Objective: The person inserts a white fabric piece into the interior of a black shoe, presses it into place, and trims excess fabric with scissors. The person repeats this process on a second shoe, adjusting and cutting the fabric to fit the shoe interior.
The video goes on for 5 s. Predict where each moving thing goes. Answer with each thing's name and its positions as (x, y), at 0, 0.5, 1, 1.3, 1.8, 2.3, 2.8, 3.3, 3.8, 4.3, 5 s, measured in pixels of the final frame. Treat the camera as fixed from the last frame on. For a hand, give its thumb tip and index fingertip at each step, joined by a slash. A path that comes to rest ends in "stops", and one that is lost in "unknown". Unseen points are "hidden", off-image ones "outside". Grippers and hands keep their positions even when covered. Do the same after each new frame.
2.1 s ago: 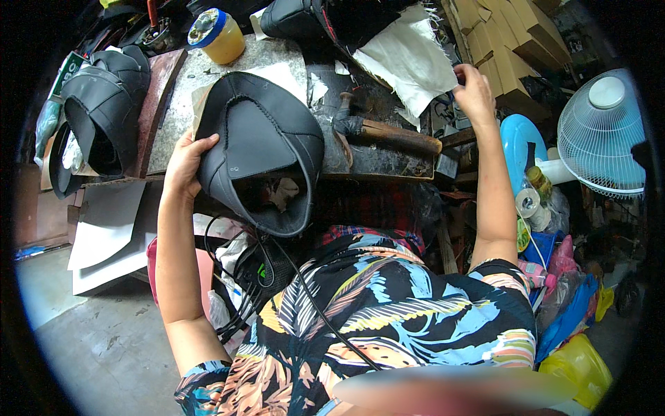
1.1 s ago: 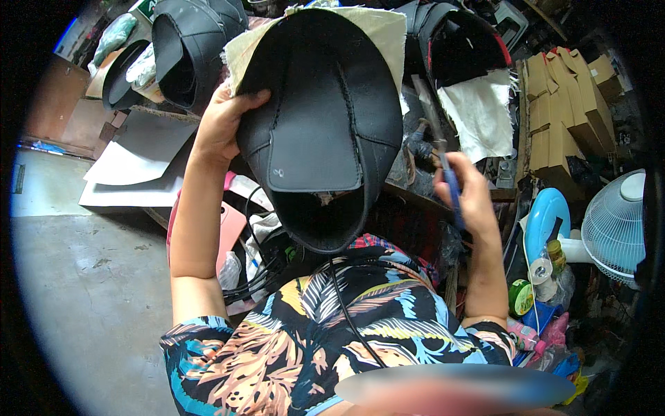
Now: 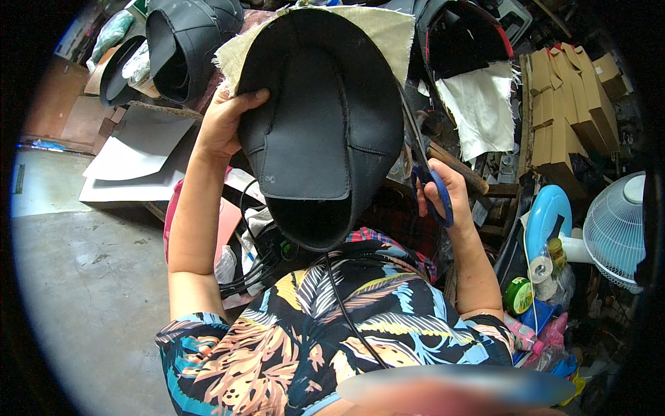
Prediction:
black leather shoe upper: (320, 127) (311, 125) (316, 136) (317, 144) (313, 148) (310, 149) (290, 159) (296, 164) (297, 161) (302, 152) (308, 139)
blue-handled scissors: (422, 161) (415, 171) (420, 164) (422, 158) (423, 158) (426, 166) (438, 150) (437, 161) (444, 166) (446, 166) (442, 146)
white fabric piece: (364, 23) (368, 27) (385, 46) (372, 47) (315, 51) (318, 56) (326, 86) (350, 99) (359, 106) (368, 104) (355, 96)
left hand: (261, 95)/(266, 70) (257, 90)/(262, 69) (271, 97)/(278, 73) (275, 101)/(286, 72) (275, 106)/(292, 80) (276, 113)/(298, 88) (279, 126)/(301, 103) (290, 136)/(313, 119) (296, 135)/(331, 119) (311, 129)/(343, 115) (305, 133)/(323, 119)
right hand: (415, 186)/(417, 184) (408, 198)/(414, 186) (406, 187)/(409, 182) (408, 190)/(415, 178) (407, 196)/(419, 174) (414, 203)/(423, 186) (430, 187)/(445, 155) (439, 198)/(452, 159) (447, 205)/(460, 177) (448, 196)/(458, 176) (445, 175)/(458, 158)

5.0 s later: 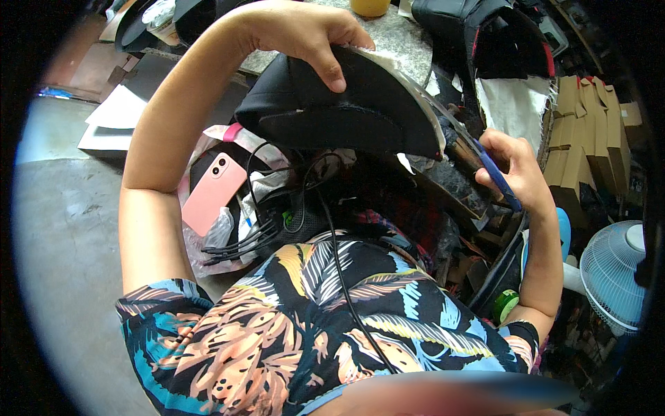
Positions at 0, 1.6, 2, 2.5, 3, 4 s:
black leather shoe upper: (341, 106) (349, 130) (348, 125) (343, 132) (349, 78) outside
blue-handled scissors: (473, 144) (460, 154) (447, 150) (442, 151) (479, 72) (416, 68)
white fabric piece: (400, 73) (396, 92) (391, 95) (388, 104) hidden hidden
left hand: (340, 99)/(360, 89) (327, 108)/(339, 98) (331, 107)/(349, 99) (324, 118)/(344, 103) (305, 24)/(329, 16) (191, 1)/(183, 7)
right hand: (472, 174)/(485, 160) (454, 182)/(473, 164) (447, 183)/(459, 158) (447, 188)/(456, 167) (476, 95)/(467, 102) (404, 84)/(416, 91)

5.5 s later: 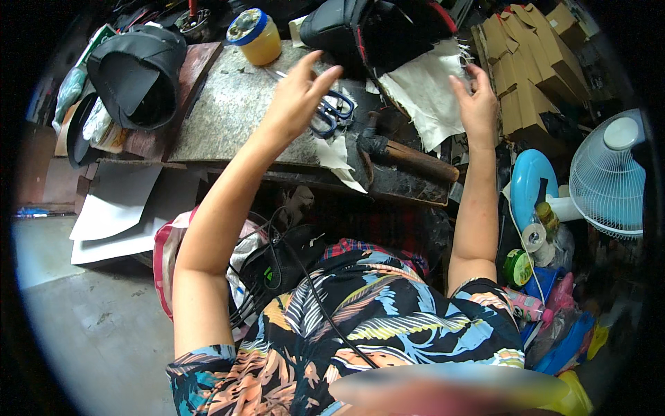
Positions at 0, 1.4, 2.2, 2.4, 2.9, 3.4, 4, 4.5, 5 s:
black leather shoe upper: (395, 31) (263, 88) (270, 87) (269, 86) (265, 88) (268, 90) (270, 94) (269, 96) (280, 97)
white fabric piece: (428, 92) (291, 168) (295, 172) (295, 168) (291, 168) (291, 171) (292, 175) (287, 177) (280, 171)
left hand: (333, 72)/(318, 55) (298, 118)/(283, 85) (295, 98)/(299, 82) (293, 101)/(295, 96) (293, 95)/(292, 92) (299, 108)/(298, 100) (303, 117)/(303, 108) (297, 127)/(298, 116) (236, 126)/(226, 97)
right hand: (448, 73)/(466, 64) (312, 107)/(306, 78) (319, 109)/(314, 83) (317, 111)/(310, 83) (315, 114)/(302, 105) (316, 111)/(312, 85) (326, 109)/(318, 96) (320, 118)/(307, 102) (372, 131)/(366, 104)

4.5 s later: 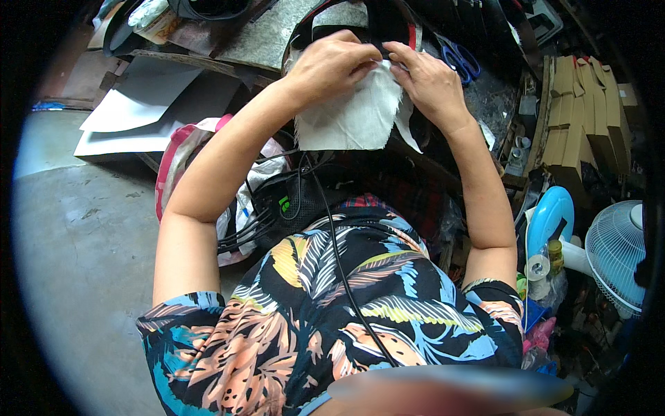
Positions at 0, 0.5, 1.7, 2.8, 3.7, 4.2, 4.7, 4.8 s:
black leather shoe upper: (353, 25) (364, 30) (360, 24) (337, 17) (339, 29) (342, 30) (338, 34) (341, 27)
wooden-handled hammer: hidden (443, 112) (473, 53) hidden (540, 78) (429, 45) (463, 51) (400, 81)
white fabric piece: (348, 109) (348, 100) (347, 97) (398, 57) (421, 35) (422, 41) (419, 49) (431, 42)
left hand: (369, 65)/(374, 56) (305, 41)/(303, 11) (313, 25)/outside (328, 60)/(349, 40) (342, 74)/(347, 73) (338, 78)/(345, 73) (333, 85)/(339, 81) (334, 85)/(339, 80)
right hand: (395, 67)/(387, 47) (442, 101)/(444, 73) (473, 73)/(471, 51) (443, 35)/(434, 3) (539, 104)/(547, 83) (445, 67)/(445, 37) (460, 87)/(470, 51) (411, 98)/(411, 72)

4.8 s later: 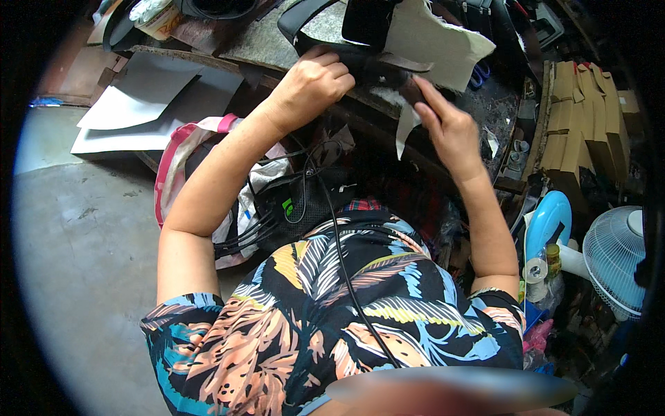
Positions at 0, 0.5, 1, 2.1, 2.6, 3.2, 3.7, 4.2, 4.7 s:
black leather shoe upper: (348, 29) (348, 7) (434, 76) (360, 97) (345, 89) (314, 61) (323, 73) (337, 77) (330, 86)
blue-handled scissors: (478, 73) (478, 73) (478, 73) (478, 73) (466, 63) (459, 105) (432, 128) (431, 123) (431, 122)
wooden-handled hammer: (405, 85) (493, 146) hidden (499, 149) stops
white fabric piece: (436, 47) (431, 32) hidden (402, 33) (398, 20) outside outside outside (410, 4)
left hand: (339, 87)/(345, 82) (389, 62)/(396, 51) (382, 38)/(397, 25) (337, 58)/(340, 36) (321, 46)/(329, 21) (254, 19)/outside (263, 27)/outside (284, 38)/(293, 1) (283, 50)/(304, 15)
right hand: (415, 102)/(416, 77) (492, 154)/(501, 138) (514, 103)/(480, 51) (415, 64)/(423, 55) (472, 68)/(475, 57) (456, 145)/(435, 129) (406, 160)/(413, 154) (401, 154)/(414, 143) (402, 155)/(415, 145)

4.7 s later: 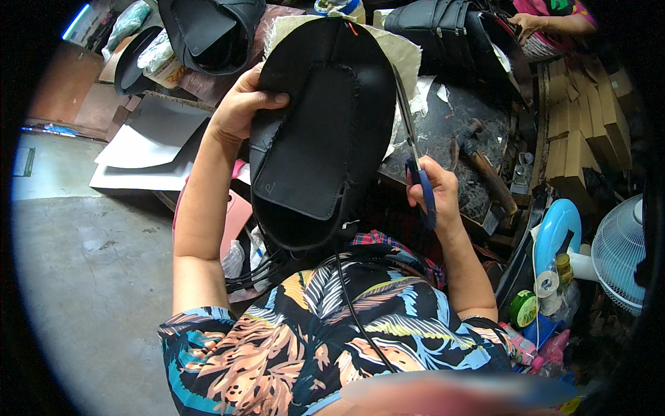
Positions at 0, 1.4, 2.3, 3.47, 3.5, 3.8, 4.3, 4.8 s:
black leather shoe upper: (322, 133) (272, 165) (262, 184) (234, 45) (235, 43) (226, 35) (220, 31) (215, 32)
blue-handled scissors: (414, 156) (414, 152) (398, 179) (406, 95) stops
white fabric piece: (384, 44) (331, 107) (329, 149) hidden hidden hidden hidden hidden
left hand: (278, 103)/(293, 68) (251, 139)/(281, 111) (269, 169)/(311, 148) (182, 17)/(176, 11) (180, 16)/(172, 11) (173, 11)/(144, 14) (243, 23)/outside (353, 74)/(363, 48)
right hand: (395, 190)/(407, 179) (418, 191)/(428, 147) (400, 205)/(426, 169) (361, 130)/(357, 106) (350, 133)/(343, 108) (260, 111)/(236, 79) (358, 87)/(349, 57) (505, 50)/(514, 42)

